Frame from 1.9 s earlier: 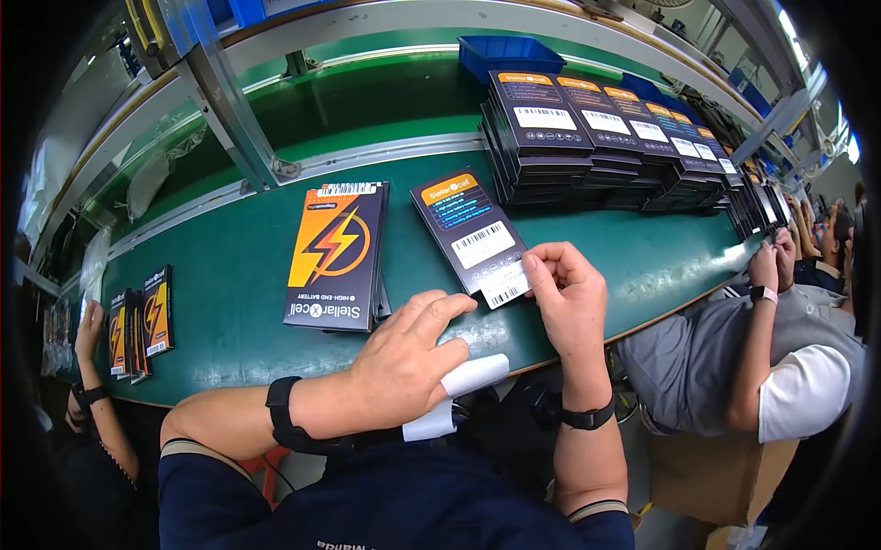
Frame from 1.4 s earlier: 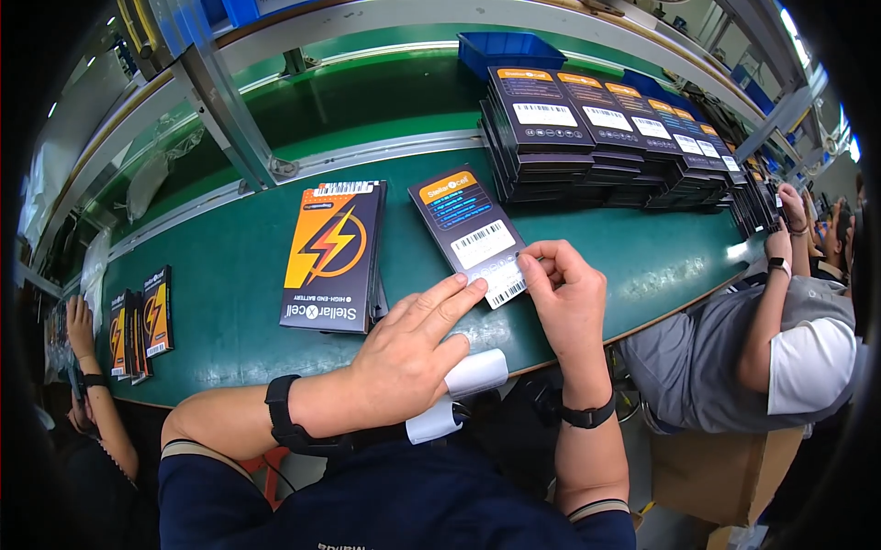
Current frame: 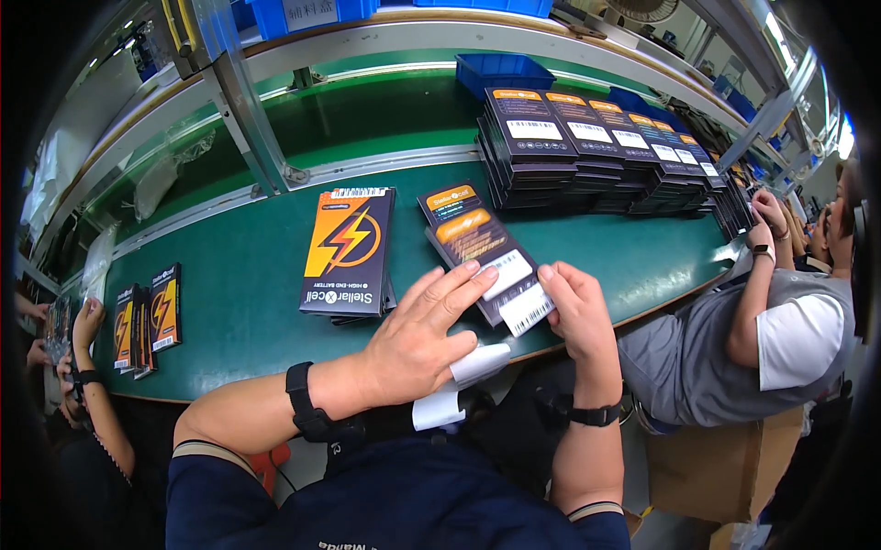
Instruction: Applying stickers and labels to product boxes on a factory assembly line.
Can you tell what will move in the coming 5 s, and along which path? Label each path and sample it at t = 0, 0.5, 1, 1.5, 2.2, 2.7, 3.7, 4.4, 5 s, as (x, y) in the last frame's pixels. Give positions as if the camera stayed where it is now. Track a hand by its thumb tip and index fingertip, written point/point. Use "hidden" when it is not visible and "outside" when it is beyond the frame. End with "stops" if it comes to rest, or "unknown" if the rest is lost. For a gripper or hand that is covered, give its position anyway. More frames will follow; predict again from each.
black and orange battery box: (487, 267) (508, 373) (479, 387) (346, 222) (343, 235) stops
white barcode label strip: (464, 375) (487, 434) (454, 458) (337, 310) (370, 288) (406, 355) (449, 393) (452, 371) (462, 373)
white barcode sticker: (526, 308) (558, 334) (453, 251) (339, 166) (353, 178) stops
white barcode sticker: hidden hidden hidden hidden hidden hidden hidden (527, 305) (492, 284)
left hand: (456, 354)/(454, 348) (490, 426)/(497, 406) (465, 438)/(472, 425) (328, 244)/(327, 251) (347, 230)/(345, 224) (404, 340)/(376, 333) (450, 386)/(442, 374) (448, 368)/(437, 360) (454, 354)/(450, 343)
right hand: (542, 266)/(540, 297) (591, 399)/(559, 328) (496, 389)/(486, 339) (527, 335)/(502, 351) (448, 332)/(445, 310) (433, 371)/(449, 304) (471, 386)/(469, 366) (550, 285)/(551, 279) (507, 261)/(512, 260)

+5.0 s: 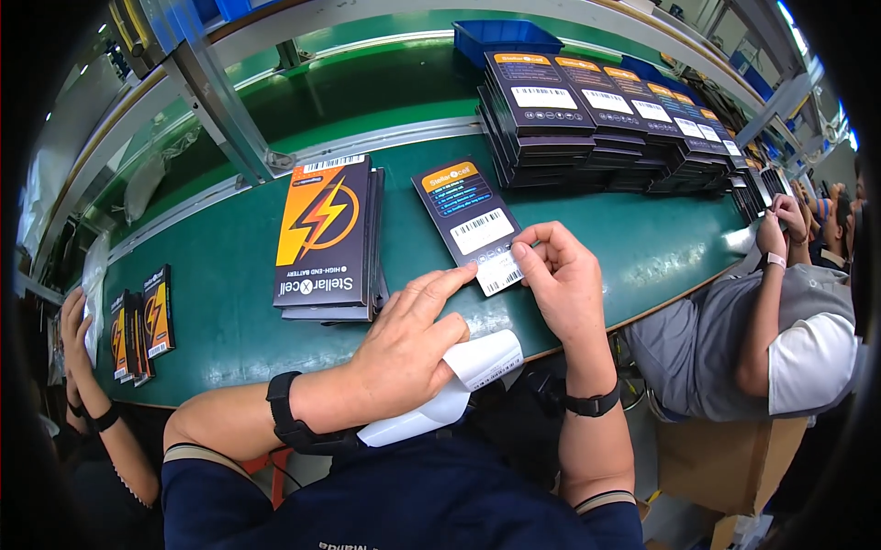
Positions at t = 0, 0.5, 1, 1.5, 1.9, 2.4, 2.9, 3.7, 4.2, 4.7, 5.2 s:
black and orange battery box: (468, 217) (468, 218) (460, 221) (469, 223) (476, 228) (513, 347) (506, 392) (331, 173) (316, 219) stops
white barcode label strip: (465, 374) (464, 376) (466, 375) (467, 372) (467, 374) (471, 410) (476, 457) (350, 282) (383, 352) (439, 392) (473, 393)
white barcode sticker: (498, 272) (497, 273) (502, 270) (505, 271) (516, 276) (571, 395) (554, 357) (339, 148) stops
left hand: (457, 352)/(451, 341) (454, 352)/(450, 346) (451, 349)/(452, 344) (451, 346)/(455, 342) (461, 351)/(458, 346) (474, 379)/(477, 370) (494, 441)/(498, 427) (317, 207)/(314, 206) (365, 325)/(331, 325) (416, 387)/(361, 388) (435, 394)/(429, 387)
right hand: (516, 247)/(520, 245) (513, 250)/(520, 246) (509, 241)/(537, 245) (517, 240)/(536, 241) (531, 229)/(532, 219) (596, 329)/(550, 324) (525, 379)/(516, 318) (466, 338)/(457, 324) (422, 369)/(430, 290) (496, 364)/(509, 349) (517, 248)/(522, 251)

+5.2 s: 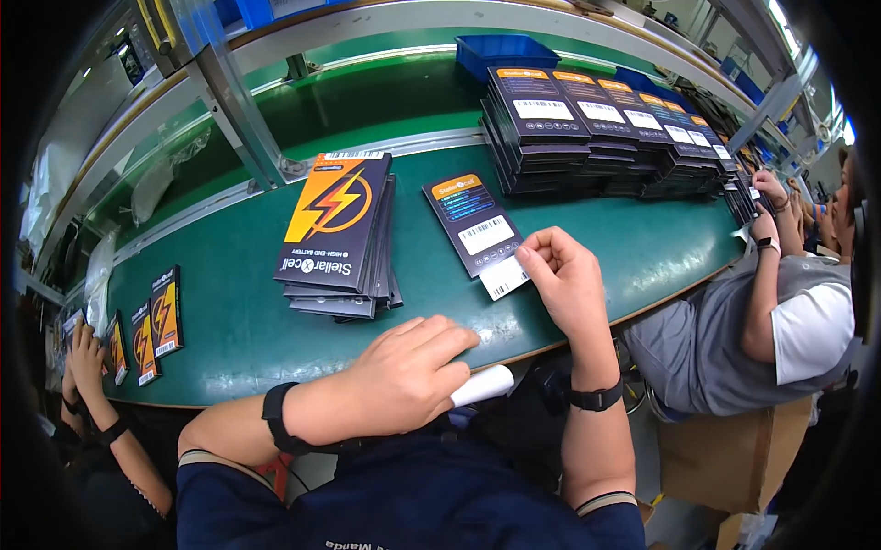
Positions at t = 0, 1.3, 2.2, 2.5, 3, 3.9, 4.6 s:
black and orange battery box: (474, 224) (474, 224) (474, 224) (469, 227) (478, 294) (547, 405) (509, 407)
white barcode label strip: (480, 386) (471, 373) (470, 372) (471, 371) (489, 395) (487, 452) (463, 467)
white barcode sticker: (502, 276) (504, 270) (503, 270) (506, 267) (518, 346) (578, 369) (535, 365)
left hand: (444, 389)/(439, 380) (461, 341)/(458, 333) (462, 341)/(459, 334) (461, 343)/(459, 333) (468, 391)/(463, 381) (483, 439)/(495, 429) (473, 444)/(481, 435)
right hand: (520, 250)/(524, 253) (518, 246)/(526, 246) (515, 248)/(526, 246) (517, 236)/(531, 229) (527, 306)/(539, 300) (602, 427)/(555, 367) (521, 407)/(509, 373)

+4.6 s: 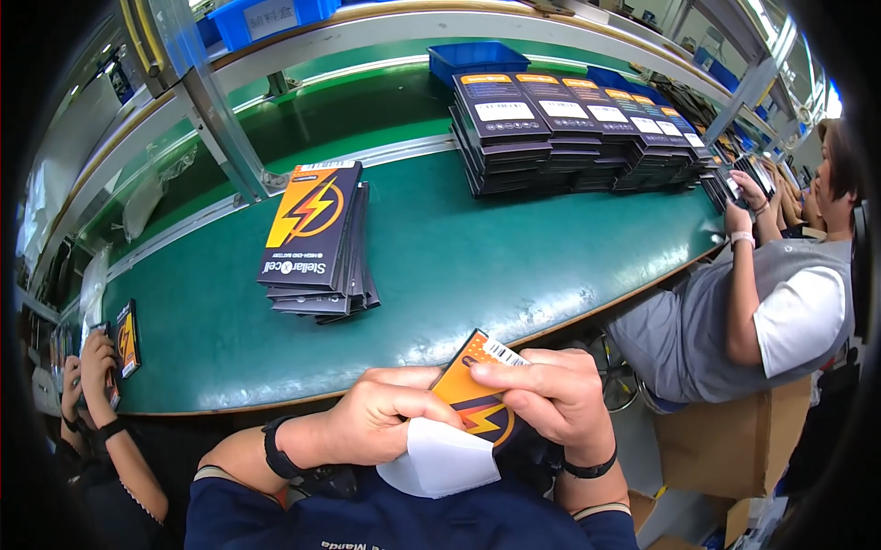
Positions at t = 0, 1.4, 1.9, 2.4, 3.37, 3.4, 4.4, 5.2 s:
black and orange battery box: (478, 392) (307, 209) (168, 260) (143, 264) (132, 277) stops
white barcode label strip: (443, 458) (291, 305) (176, 345) (162, 342) (418, 266) (424, 264) (425, 297) (298, 351)
stack of lightning-logo battery boxes: (321, 249) (320, 240) (188, 295) (164, 290) (156, 302) stops
stack of black battery boxes: (501, 124) (501, 124) (501, 124) (501, 124) (501, 124) (501, 124) (470, 193) (299, 196)
white barcode sticker: (505, 353) (296, 161) (164, 227) (142, 231) hidden hidden hidden hidden
left hand: (451, 435)/(459, 426) (241, 248)/(277, 226) (137, 304)/(156, 282) (120, 301)/(133, 284) (418, 177)/(417, 175) (422, 174)/(423, 171) (409, 218)/(420, 209) (292, 183)/(302, 185)
right hand: (496, 396)/(479, 361) (313, 217)/(353, 196) (169, 297)/(212, 243) (153, 300)/(187, 252) (503, 243)/(508, 213) (504, 242)/(510, 211) (476, 248)/(516, 204) (312, 256)/(348, 220)

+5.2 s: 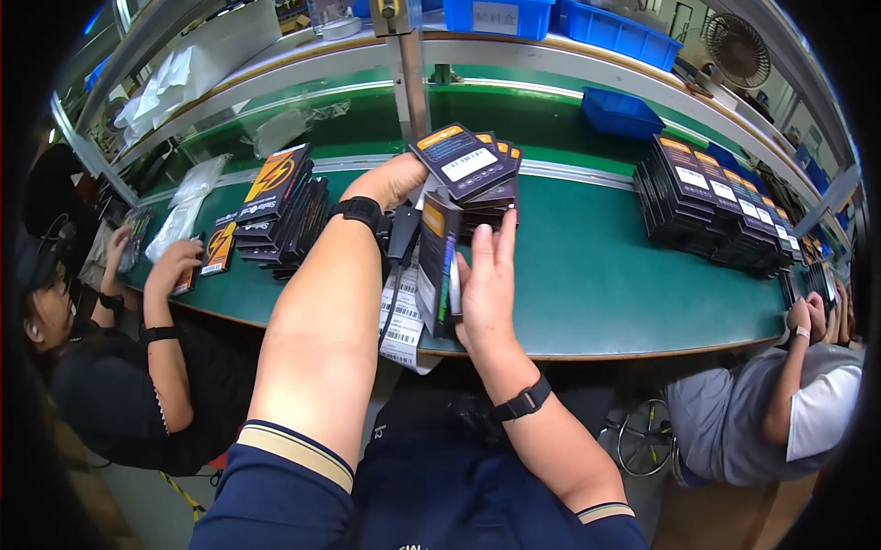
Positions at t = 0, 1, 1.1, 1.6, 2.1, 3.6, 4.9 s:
white barcode label strip: (402, 313) (434, 217) (435, 218) (429, 275) (452, 287) (457, 286) (498, 362)
stack of black battery boxes: (471, 176) (473, 181) (475, 181) (478, 176) (495, 206) (527, 221) (527, 221)
black and orange battery box: (440, 264) (457, 315) (455, 316) (507, 317) (539, 159) (547, 311) (547, 311)
black and orange battery box: hidden (440, 261) (441, 261) (480, 258) (478, 159) (534, 194) (534, 194)
left hand: (454, 164)/(457, 169) (453, 152)/(458, 159) (454, 153)/(458, 160) (443, 149)/(448, 159) (440, 161)/(437, 161) (454, 205)/(455, 204) (485, 350)/(484, 350)
right hand: (477, 228)/(505, 211) (508, 271)/(484, 256) (536, 275)/(500, 247) (546, 300)/(578, 237) (525, 112)/(524, 102) (637, 267)/(652, 238) (534, 367)/(554, 313)

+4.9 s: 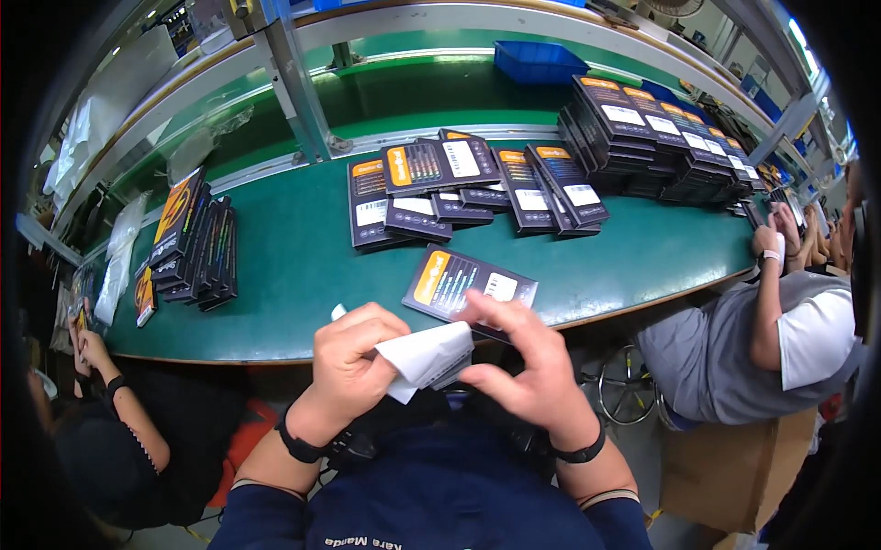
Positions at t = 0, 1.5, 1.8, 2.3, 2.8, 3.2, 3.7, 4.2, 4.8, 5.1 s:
white barcode label strip: (427, 357) (483, 371) (450, 343) (512, 376) (485, 401) (492, 409) (496, 403) (467, 419) (454, 419) (433, 404)
black and orange battery box: (469, 291) (469, 291) (476, 281) (482, 270) (498, 289) (498, 289) (495, 288) (500, 302) (480, 358) (454, 335)
white barcode sticker: hidden hidden (562, 322) (568, 297) (548, 339) (546, 340) (544, 341) (530, 366) (496, 324) (475, 301)
left hand: (410, 347)/(408, 347) (470, 363)/(453, 357) (444, 344)/(436, 335) (496, 371)/(485, 365) (489, 391)/(470, 387) (489, 398)/(476, 395) (494, 396)/(475, 394) (477, 414)/(462, 402) (466, 412)/(475, 392) (429, 384)/(438, 368)
right hand: (466, 357)/(473, 296) (524, 368)/(537, 353) (588, 295)/(592, 289) (575, 266)/(577, 264) (556, 309)/(560, 305) (555, 312)/(562, 308) (554, 315)/(562, 309) (531, 350)/(525, 317) (505, 356)/(489, 303) (502, 341)/(480, 316)

